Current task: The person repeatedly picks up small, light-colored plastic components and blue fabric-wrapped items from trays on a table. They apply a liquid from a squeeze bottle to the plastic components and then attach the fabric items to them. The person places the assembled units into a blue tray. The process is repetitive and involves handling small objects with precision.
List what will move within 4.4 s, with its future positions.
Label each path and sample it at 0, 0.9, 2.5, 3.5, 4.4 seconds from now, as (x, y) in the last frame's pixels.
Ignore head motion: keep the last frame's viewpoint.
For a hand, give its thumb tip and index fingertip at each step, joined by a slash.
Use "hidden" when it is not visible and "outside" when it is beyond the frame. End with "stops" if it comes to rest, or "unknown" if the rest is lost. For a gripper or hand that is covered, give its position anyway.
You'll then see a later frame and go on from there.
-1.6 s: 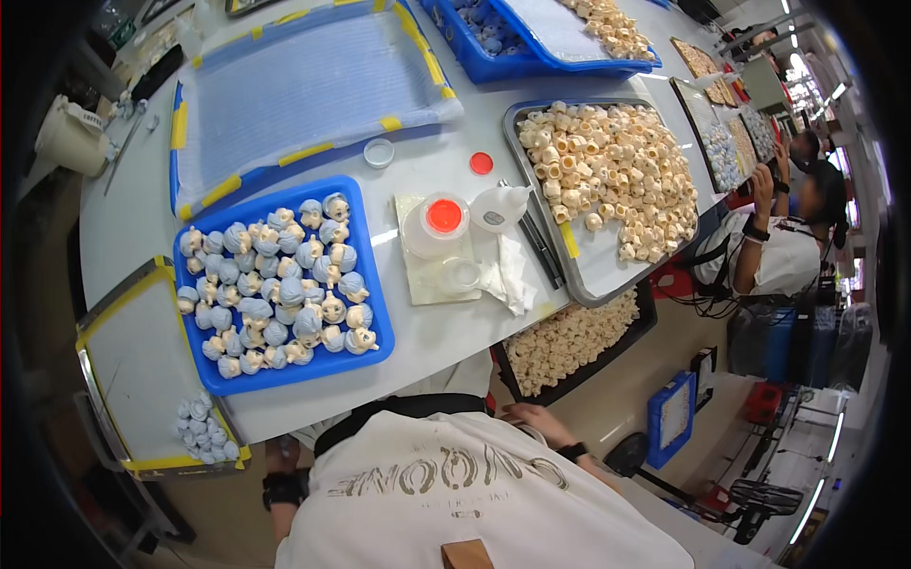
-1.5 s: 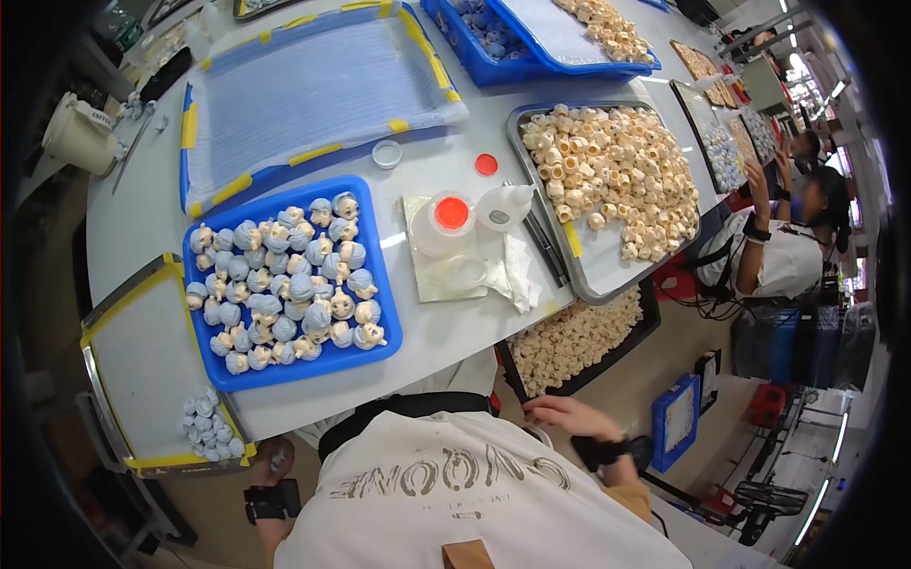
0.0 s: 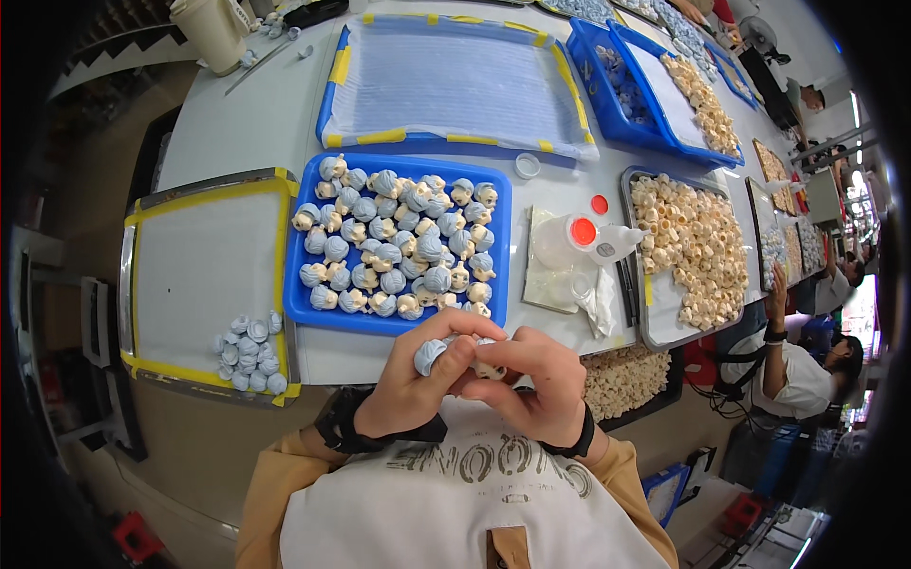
bunch of blue doll hair pieces: (430, 357) (437, 339) (432, 344) (428, 355) (400, 370)
cream doll head: (488, 367) (499, 339) (524, 347) (492, 360) hidden
blue doll hair piece: hidden (481, 331) (482, 336) (478, 351) hidden
left hand: (469, 340)/(494, 333) (469, 335)/(483, 304) (467, 340)/(488, 317) (475, 341)/(494, 356) (400, 334)/(441, 361)
right hand: (463, 395)/(480, 352) (500, 356)/(500, 319) (522, 371)/(535, 332) (481, 376)/(494, 325) (715, 305)/(728, 283)

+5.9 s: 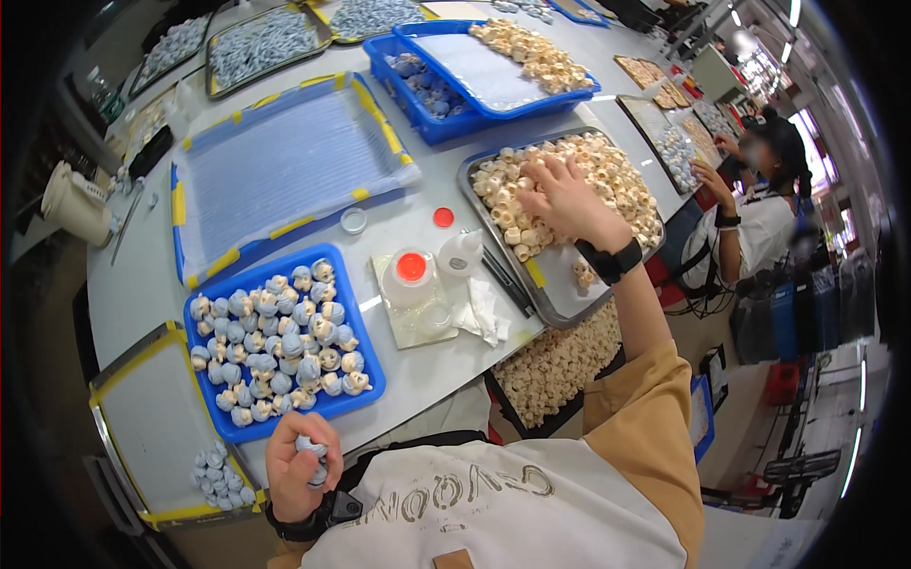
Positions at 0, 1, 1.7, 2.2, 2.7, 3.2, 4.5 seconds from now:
bunch of blue doll hair pieces: (312, 459) (316, 460) (320, 462) (322, 465) (330, 466) (332, 466) (356, 454)
left hand: (305, 451)/(319, 440) (295, 438)/(324, 439) (299, 441)/(330, 445) (304, 447)/(335, 447) (328, 464)/(355, 449) (331, 464)/(358, 440) (363, 446)/(390, 418)
right hand: (523, 198)/(526, 164) (559, 246)/(561, 209) (562, 237)/(565, 204) (575, 162)/(573, 143) (543, 201)/(539, 195) (526, 210)/(520, 205) (551, 378)/(526, 359)

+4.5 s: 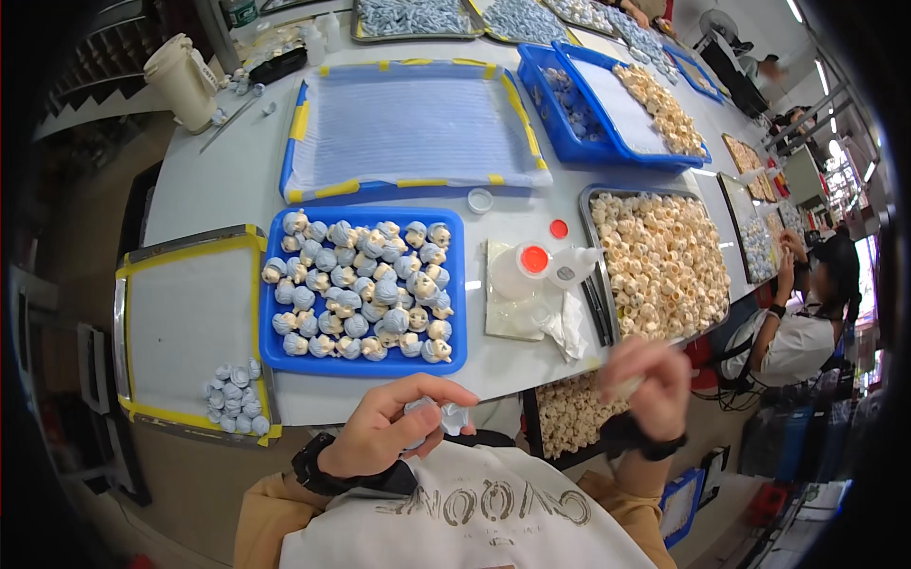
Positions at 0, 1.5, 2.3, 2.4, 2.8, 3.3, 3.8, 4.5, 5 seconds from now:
bunch of blue doll hair pieces: (420, 420) (411, 422) (399, 409) (401, 413) (398, 414) (395, 415) (320, 408) hidden hidden
cream doll head: (623, 385) (550, 315) (559, 316) (549, 348) (467, 406) (453, 414) (485, 361) hidden hidden
blue doll hair piece: (454, 417) (452, 421) (443, 407) (448, 408) (446, 406) (436, 413) (473, 366) hidden hidden
left hand: (433, 413)/(467, 394) (433, 431)/(461, 404) (432, 428)/(444, 388) (438, 429)/(447, 386) (438, 426)/(443, 384) (432, 423)/(443, 399) (327, 403)/(361, 393) outside outside
right hand: (634, 394)/(616, 372) (555, 326)/(553, 307) (565, 335)/(569, 311) (545, 367)/(553, 335) (476, 423)/(474, 394) (454, 441)/(451, 391) (463, 383)/(471, 341) (685, 315)/(701, 291) (655, 304)/(661, 292)

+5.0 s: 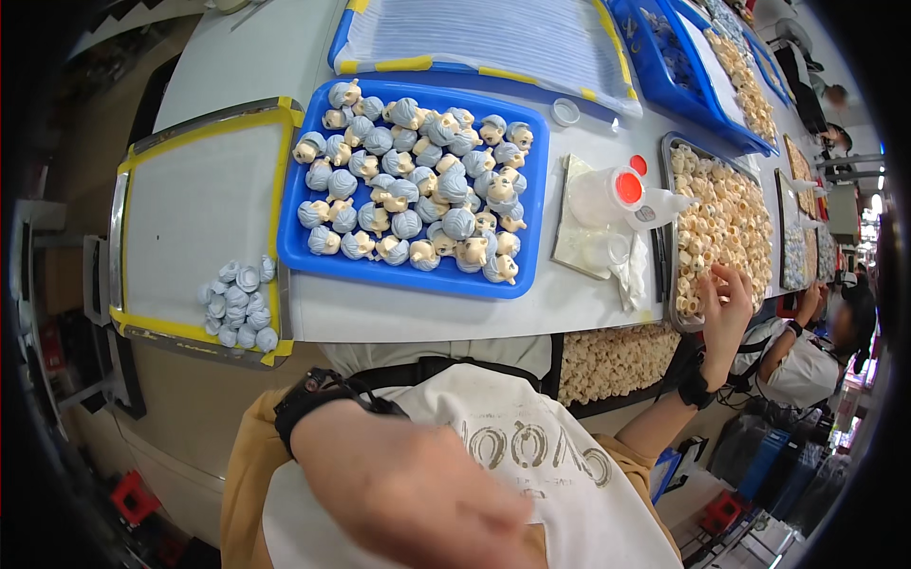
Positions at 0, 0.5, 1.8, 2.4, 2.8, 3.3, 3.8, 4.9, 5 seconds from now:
bunch of blue doll hair pieces: hidden (457, 369) (457, 366) (449, 352) (449, 353) (452, 358) hidden (392, 324) (410, 345)
cream doll head: hidden hidden (629, 251) (626, 260) (562, 356) (516, 371) (509, 360) hidden hidden
left hand: (469, 567)/(532, 558) (512, 376)/(535, 340) (513, 399)/(525, 353) (505, 379)/(503, 323) (503, 390)/(491, 327) (499, 404)/(485, 340) (482, 349)/(481, 335) (386, 266)/(411, 286) (409, 293)/(446, 316)
right hand: (709, 278)/(717, 267) (716, 280)/(724, 273) (629, 261)/(641, 240) (629, 274)/(644, 260) (551, 374)/(580, 335) (520, 392)/(528, 353) (474, 391)/(501, 319) (605, 297)/(628, 231) (727, 278)/(742, 247)

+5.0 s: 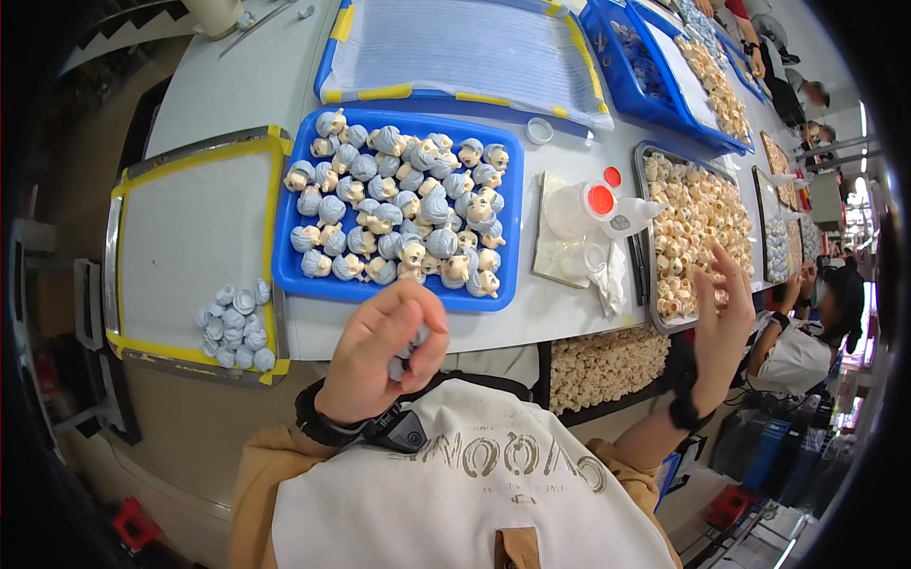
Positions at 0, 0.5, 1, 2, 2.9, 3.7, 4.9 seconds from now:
bunch of blue doll hair pieces: (404, 353) (438, 362) (451, 359) hidden (447, 353) stops
cream doll head: hidden hidden (528, 361) (625, 261) (604, 270) (514, 348) (482, 280)
blue doll hair piece: hidden (472, 326) (494, 351) (479, 344) (493, 349) (497, 344) (473, 293)
left hand: (402, 305)/(437, 325) (456, 322)/(500, 295) (492, 372)/(513, 337) (461, 331)/(495, 311) (476, 364)/(499, 321) (493, 356)/(503, 325) (445, 281)/(496, 300)
right hand: (704, 278)/(717, 247) (692, 278)/(701, 272) (529, 374)/(530, 333) (628, 279)/(638, 254) (608, 285)/(618, 270) (524, 369)/(528, 335) (511, 390)/(557, 263)

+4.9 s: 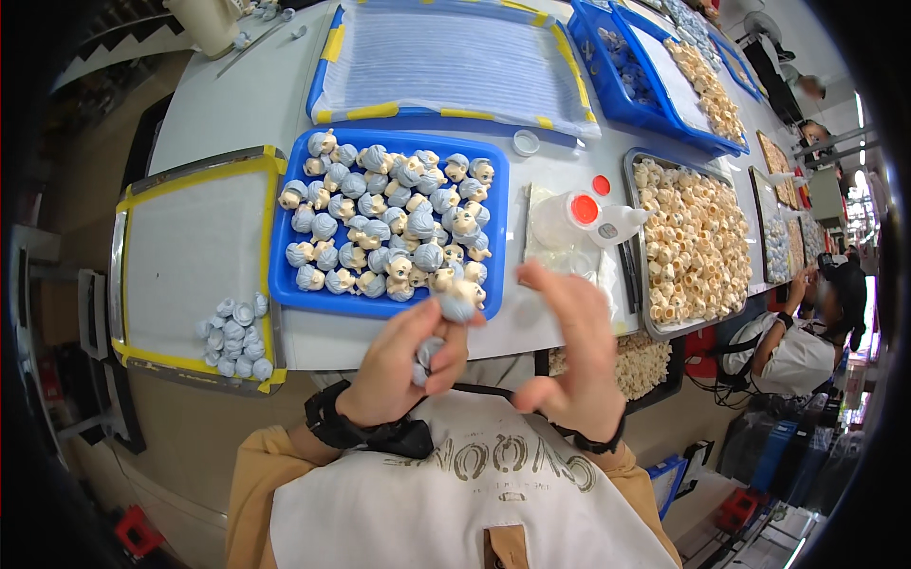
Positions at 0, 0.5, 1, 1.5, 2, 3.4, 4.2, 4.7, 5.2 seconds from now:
bunch of blue doll hair pieces: (426, 360) (434, 385) (430, 372) (428, 364) (427, 356) hidden (463, 343) hidden hidden
cream doll head: hidden hidden hidden hidden (682, 303) (589, 265) (596, 310) (500, 363) (509, 372)
blue doll hair piece: hidden (460, 339) (453, 337) (465, 341) (444, 317) (478, 354) (492, 352) (488, 352) (495, 361)
left hand: (427, 294)/(479, 312) (459, 362)/(493, 324) (438, 315)/(490, 331) (450, 345)/(472, 320) (423, 309)/(458, 300) (462, 345)/(491, 341) (474, 353)/(499, 338) (474, 359)/(488, 337) (487, 371)/(493, 348)
right hand: (492, 400)/(536, 274) (684, 300)/(696, 285) (669, 308)/(677, 301) (671, 308)/(679, 290) (678, 307)/(688, 291) (589, 274)/(599, 257) (584, 326)/(606, 303) (505, 383)/(519, 350) (516, 391)/(528, 361)

